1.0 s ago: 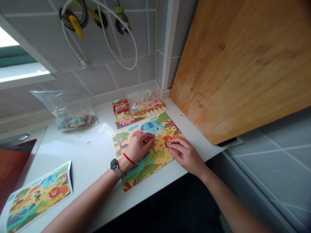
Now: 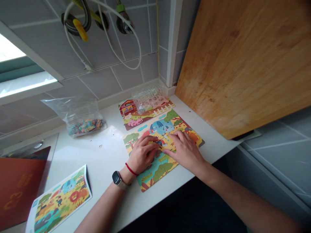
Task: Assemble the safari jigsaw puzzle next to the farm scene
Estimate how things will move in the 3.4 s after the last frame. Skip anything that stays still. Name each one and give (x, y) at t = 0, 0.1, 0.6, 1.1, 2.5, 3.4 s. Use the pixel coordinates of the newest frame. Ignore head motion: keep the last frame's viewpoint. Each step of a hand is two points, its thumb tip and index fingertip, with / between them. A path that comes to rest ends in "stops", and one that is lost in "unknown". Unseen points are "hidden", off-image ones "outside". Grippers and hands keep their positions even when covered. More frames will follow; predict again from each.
left hand: (156, 147)/(161, 147) (156, 147)/(161, 147) (157, 148)/(161, 145) (157, 148)/(161, 145) (161, 152)/(163, 146) (168, 162)/(169, 143)
right hand: (165, 150)/(167, 137) (166, 148)/(165, 138) (176, 147)/(170, 136) (171, 144)/(171, 136) (173, 139)/(168, 136) (174, 138)/(170, 132)

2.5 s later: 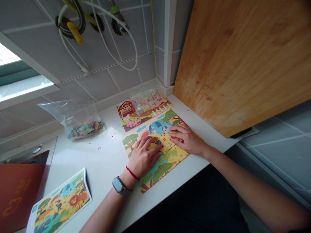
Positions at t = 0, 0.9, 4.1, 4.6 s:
left hand: (160, 152)/(162, 146) (167, 163)/(168, 143) (134, 141)/(126, 147) (139, 140)/(135, 128)

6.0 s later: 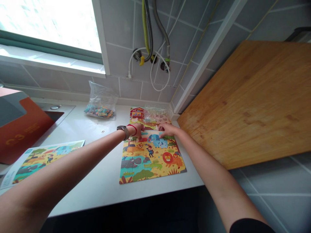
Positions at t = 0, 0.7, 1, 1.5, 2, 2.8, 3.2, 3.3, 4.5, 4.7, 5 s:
safari jigsaw puzzle: (151, 154) (151, 154) (151, 154) (151, 154) (151, 153) (150, 155) (149, 156) (149, 156) (141, 152) (137, 152) (135, 153)
left hand: (141, 141)/(144, 132) (139, 141)/(143, 131) (141, 138)/(144, 128) (128, 139)/(131, 132) (128, 141)/(131, 133) (95, 156)/(107, 159) (109, 148)/(118, 155) (110, 147)/(119, 155) (102, 138)/(109, 142) (98, 138)/(106, 141) (93, 139)/(104, 142)
right hand: (160, 139)/(158, 132) (159, 139)/(158, 132) (147, 136)/(147, 131) (140, 137)/(141, 133) (140, 139)/(141, 133) (189, 151)/(187, 149) (185, 142)/(181, 144) (185, 142)/(180, 144) (177, 143)/(174, 144) (174, 144)/(172, 145) (171, 144)/(170, 146)

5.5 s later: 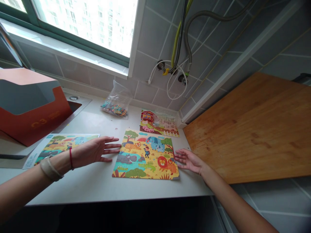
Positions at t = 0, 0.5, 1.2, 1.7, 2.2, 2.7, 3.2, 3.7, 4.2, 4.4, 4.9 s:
empty clear plastic bag: (166, 121) (166, 121) (166, 121) (166, 121) (166, 121) (166, 121) (190, 125) (198, 143) (146, 128) (140, 129) (99, 115)
left hand: (115, 137)/(120, 140) (130, 150)/(131, 144) (144, 161)/(148, 146) (137, 141)/(140, 140) (128, 130)/(133, 132) (120, 123)/(127, 129) (120, 123)/(128, 130) (130, 131)/(132, 135) (135, 139)/(135, 131) (135, 137)/(134, 133) (85, 116)/(87, 111)
right hand: (179, 150)/(177, 152) (164, 147)/(164, 139) (156, 153)/(157, 141) unknown

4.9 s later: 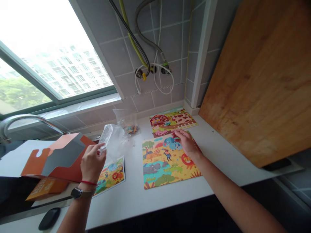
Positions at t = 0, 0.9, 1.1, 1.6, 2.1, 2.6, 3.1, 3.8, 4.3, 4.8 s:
safari jigsaw puzzle: (169, 159) (169, 159) (169, 159) (169, 159) (171, 158) (181, 153) (182, 152) stops
empty clear plastic bag: (114, 142) (121, 131) stops
left hand: (104, 149)/(105, 145) (126, 136)/(124, 133) (120, 136)/(118, 134) (148, 169)/(146, 149) (169, 184)/(165, 160) (183, 179)/(180, 158) (185, 176)/(182, 157) (191, 176)/(184, 157) (190, 178)/(181, 159) (185, 178)/(186, 178)
right hand: (175, 132)/(172, 133) (174, 133)/(172, 134) (174, 133)/(173, 134) (173, 134)/(172, 136) (170, 141)/(169, 143) (199, 149)/(197, 143) (201, 153)/(199, 145) (205, 152)/(202, 145) (202, 152)/(199, 149) (230, 146)/(222, 146)

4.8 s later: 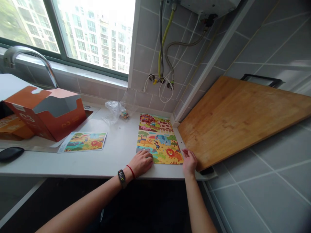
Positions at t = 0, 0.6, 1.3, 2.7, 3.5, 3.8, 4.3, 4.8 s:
left hand: (151, 161)/(152, 163) (151, 165)/(152, 168) (138, 132)/(137, 131) (141, 153)/(145, 140) (137, 144)/(145, 140) stops
right hand: (187, 150)/(183, 150) (200, 155)/(191, 154) (192, 151)/(186, 153) (152, 142)/(151, 135) (152, 143)/(151, 134) (152, 143)/(151, 135) (152, 141)/(151, 133) (153, 140)/(153, 132)

